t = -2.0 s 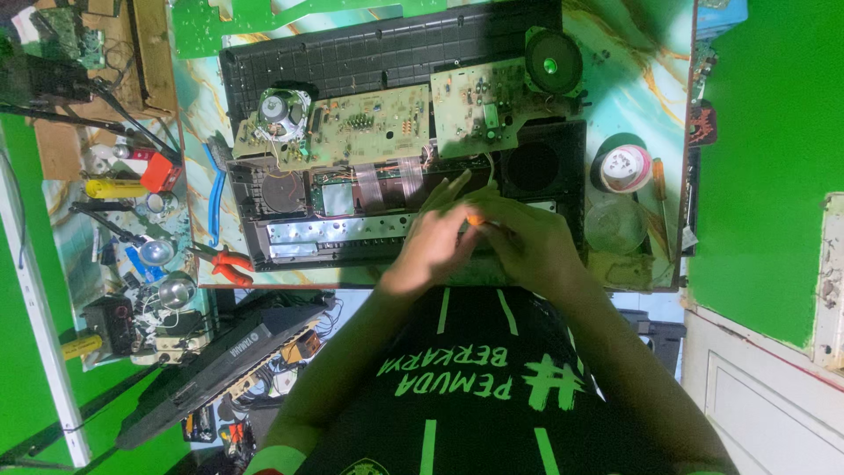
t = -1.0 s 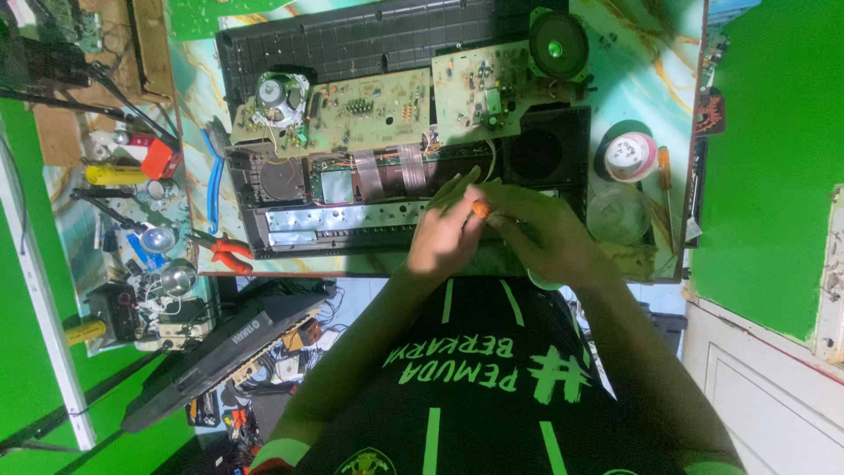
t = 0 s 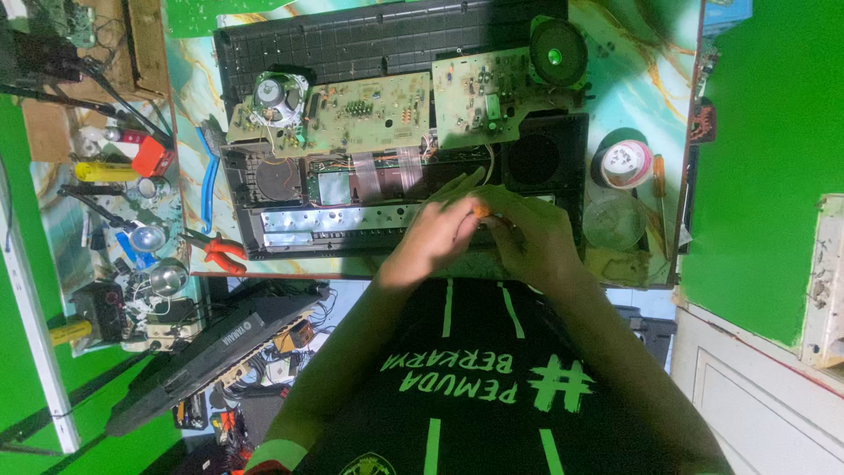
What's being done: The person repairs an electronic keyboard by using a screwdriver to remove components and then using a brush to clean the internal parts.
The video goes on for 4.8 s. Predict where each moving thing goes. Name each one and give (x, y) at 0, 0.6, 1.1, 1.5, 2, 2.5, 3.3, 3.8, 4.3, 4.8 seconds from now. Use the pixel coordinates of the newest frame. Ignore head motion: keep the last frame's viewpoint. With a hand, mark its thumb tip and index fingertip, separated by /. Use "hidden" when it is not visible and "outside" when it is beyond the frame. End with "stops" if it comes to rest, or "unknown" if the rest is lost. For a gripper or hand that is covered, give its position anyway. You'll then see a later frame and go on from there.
long screwdriver with orange and black handle: (480, 211) (487, 202) (503, 212) (514, 200) (532, 241) (529, 240) (536, 240) (533, 244) (540, 254) (546, 248)
left hand: (471, 221)/(478, 216) (478, 214)/(478, 198) (485, 222)/(496, 196) (499, 231)/(503, 212) (534, 260)/(524, 257) (528, 252)/(512, 249) (531, 258)/(522, 242) (537, 258)/(520, 248) (529, 245)/(534, 260) (538, 236)/(540, 240)
right hand: (489, 221)/(482, 192) (494, 218)/(490, 187) (503, 231)/(502, 199) (564, 244)/(561, 227) (579, 254)/(579, 247) (543, 269)/(546, 271) (541, 259)/(542, 257) (539, 267)/(541, 263) (558, 269)/(558, 256) (557, 251)/(545, 234)

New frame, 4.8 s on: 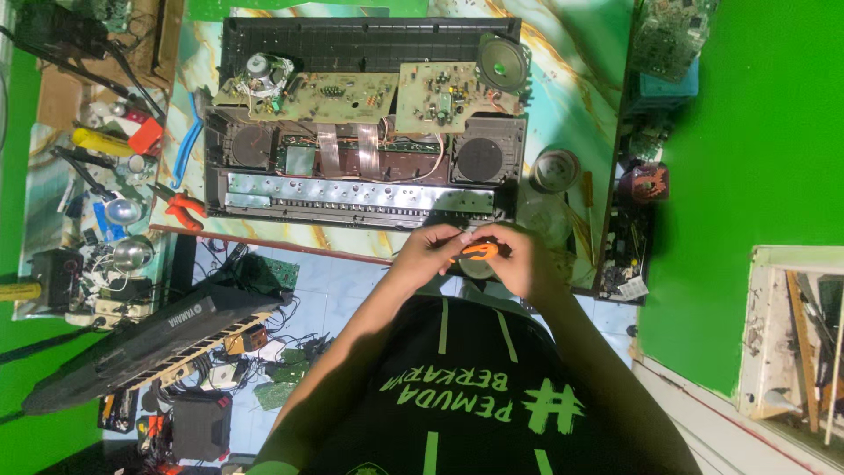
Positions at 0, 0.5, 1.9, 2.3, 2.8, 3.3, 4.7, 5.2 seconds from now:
long screwdriver with orange and black handle: (475, 251) (459, 224) (509, 306) (509, 304) (517, 296) stops
left hand: (469, 238)/(472, 245) (451, 211)/(458, 217) (431, 196)/(433, 196) (417, 189)/(427, 185) (415, 194)/(419, 194) (418, 194)/(432, 187) (413, 192)/(424, 185) (416, 189)/(433, 183)
right hand: (484, 254)/(475, 237) (461, 240)/(459, 211) (434, 235)/(439, 222) (433, 227)/(433, 215) (442, 224)/(445, 215) stops

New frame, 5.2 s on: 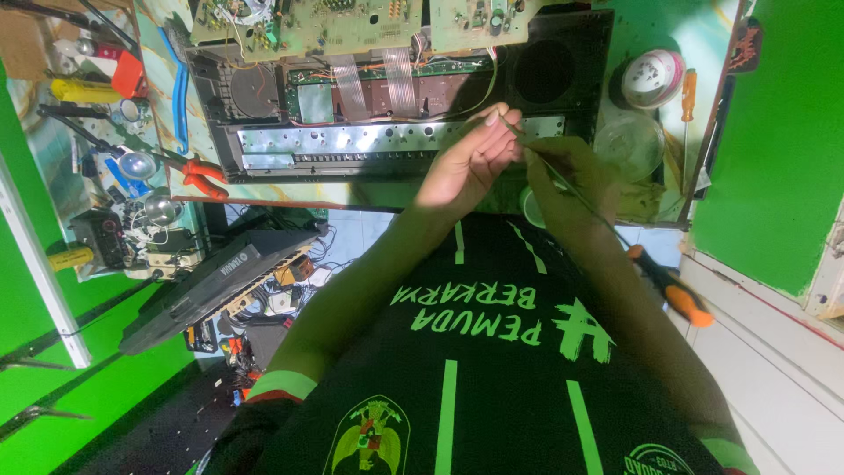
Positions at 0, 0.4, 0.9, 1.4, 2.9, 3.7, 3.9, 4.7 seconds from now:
long screwdriver with orange and black handle: (634, 252) (636, 260) (642, 265) (639, 265) (628, 236) (621, 219) (611, 210) (586, 206)
left hand: (487, 119)/(503, 106) (480, 117)/(492, 106) (491, 134)/(501, 115) (495, 127)/(508, 115) (488, 123)/(507, 120) (471, 118)/(480, 108) (474, 144)/(475, 116) (497, 153)/(503, 129)

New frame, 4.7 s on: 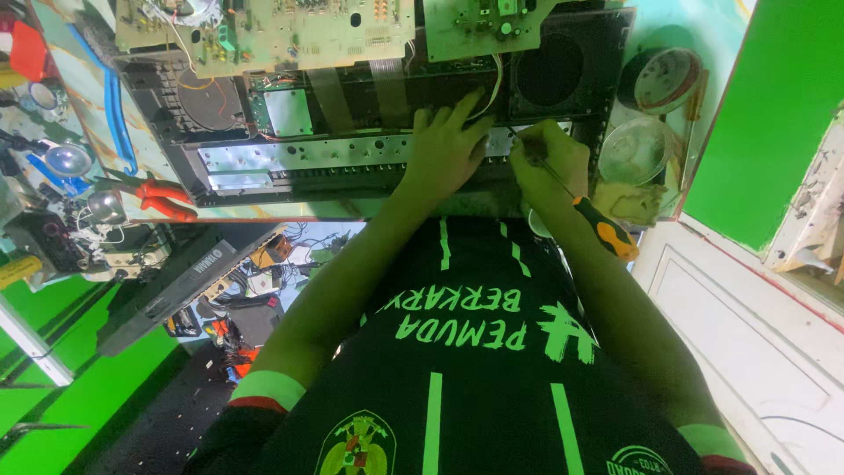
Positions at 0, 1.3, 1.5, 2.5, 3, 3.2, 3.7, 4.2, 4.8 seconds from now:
long screwdriver with orange and black handle: (580, 203) (561, 177) (580, 152) (527, 162) (526, 121) (524, 122) (526, 128) (527, 151) (526, 144)
left hand: (484, 145)/(489, 118) (477, 142)/(484, 111) (472, 142)/(480, 111) (513, 174)/(540, 147) (510, 131)/(515, 106) (510, 136)/(504, 119) (511, 136)/(518, 115) (516, 150)/(522, 137) (519, 151)/(525, 139)
right hand: (516, 142)/(523, 135) (507, 130)/(516, 124) (507, 117)/(516, 115) (502, 143)/(488, 113) (549, 137)/(532, 94) (539, 140)/(540, 97) (553, 142)/(548, 115) (541, 162)/(543, 127) (534, 165)/(538, 130)

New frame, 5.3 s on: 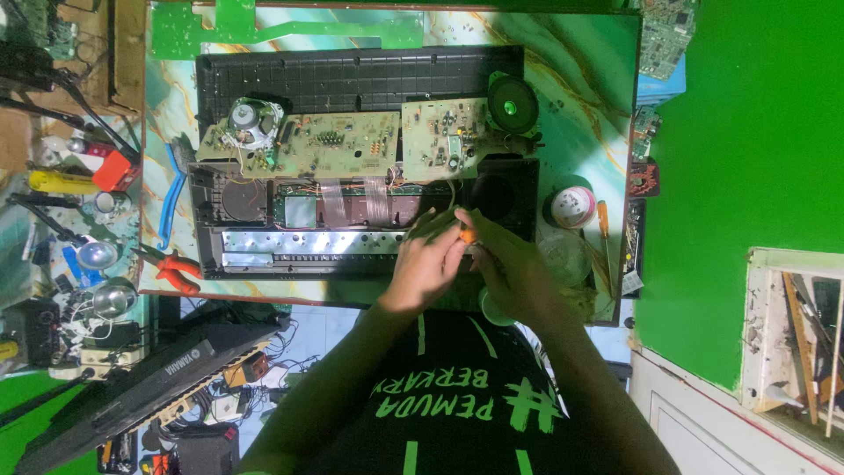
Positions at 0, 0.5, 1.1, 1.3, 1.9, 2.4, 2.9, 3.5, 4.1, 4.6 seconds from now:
long screwdriver with orange and black handle: (467, 236) (459, 235) (469, 224) (467, 231) (455, 218) (461, 222) (464, 216) (465, 219) (476, 216) (520, 276)
left hand: (462, 241)/(469, 225) (461, 240)/(468, 230) (468, 232)/(475, 214) (475, 232)/(470, 229) (460, 226)/(458, 215) (464, 230)/(461, 221) (462, 224)/(464, 209) (466, 224)/(467, 212) (466, 240)/(467, 222) (466, 267)/(485, 250)
right hand: (476, 257)/(466, 218) (473, 253)/(455, 219) (478, 242)/(464, 208) (469, 236)/(459, 214) (458, 230)/(452, 212) (462, 231)/(453, 212) (466, 229)/(462, 207) (471, 235)/(457, 204) (480, 238)/(481, 210) (503, 278)/(513, 260)

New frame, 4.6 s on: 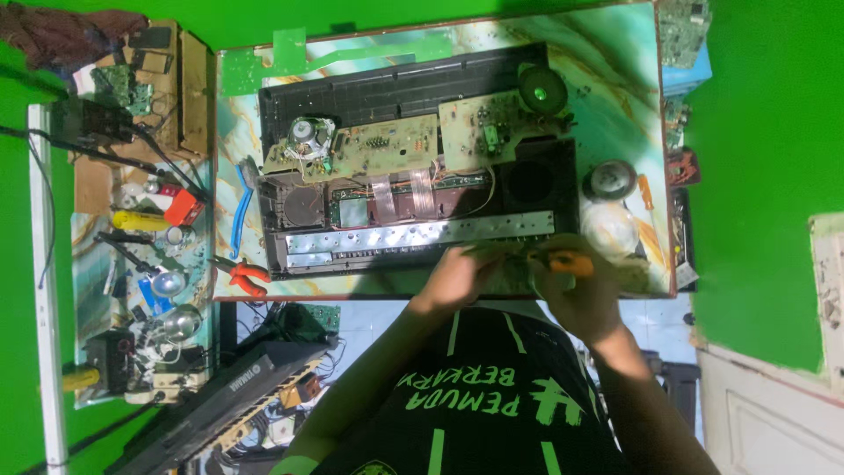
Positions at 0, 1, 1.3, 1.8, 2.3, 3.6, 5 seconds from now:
long screwdriver with orange and black handle: (554, 261) (670, 342) (667, 305) (657, 308) (648, 306) (648, 313) (645, 302)
left hand: (499, 261)/(516, 243) (546, 270)/(546, 249) (542, 275)/(534, 279) (544, 273)/(543, 275) (554, 276)/(550, 277) (554, 271)/(542, 269) (498, 237)/(504, 232)
right hand: (536, 265)/(544, 247) (587, 284)/(585, 271) (586, 279)/(586, 270) (586, 282)/(583, 275) (579, 280)/(577, 275) (581, 280)/(577, 273) (551, 260)/(549, 252)

